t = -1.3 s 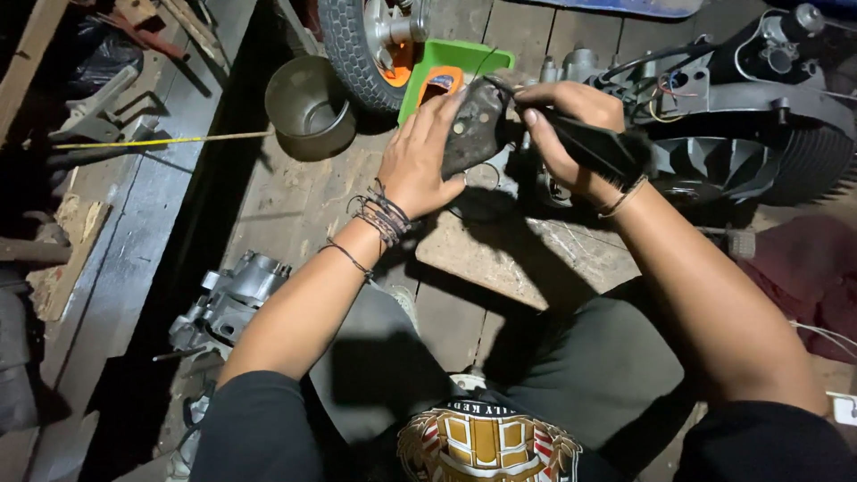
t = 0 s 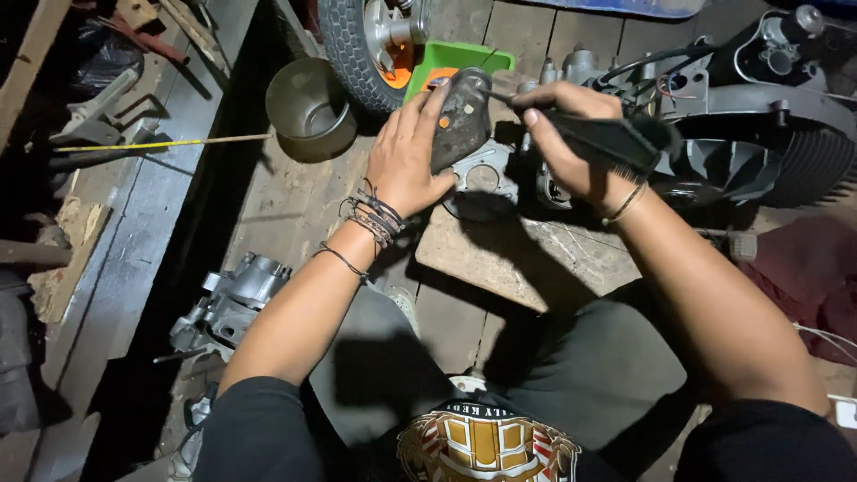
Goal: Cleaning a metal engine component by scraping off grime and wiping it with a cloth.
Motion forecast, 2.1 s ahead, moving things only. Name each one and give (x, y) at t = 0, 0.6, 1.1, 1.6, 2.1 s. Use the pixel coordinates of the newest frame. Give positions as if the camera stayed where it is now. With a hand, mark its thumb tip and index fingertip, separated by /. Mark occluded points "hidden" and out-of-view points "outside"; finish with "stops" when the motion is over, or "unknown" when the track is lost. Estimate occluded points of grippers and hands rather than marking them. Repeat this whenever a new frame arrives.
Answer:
black brush with pointed handle: (596, 139) (584, 137) (569, 144) (564, 147) (575, 141)
right hand: (532, 115)/(521, 101) (528, 118)/(519, 104) (512, 118)/(505, 112) (513, 116)/(503, 108) (522, 107)/(508, 103)

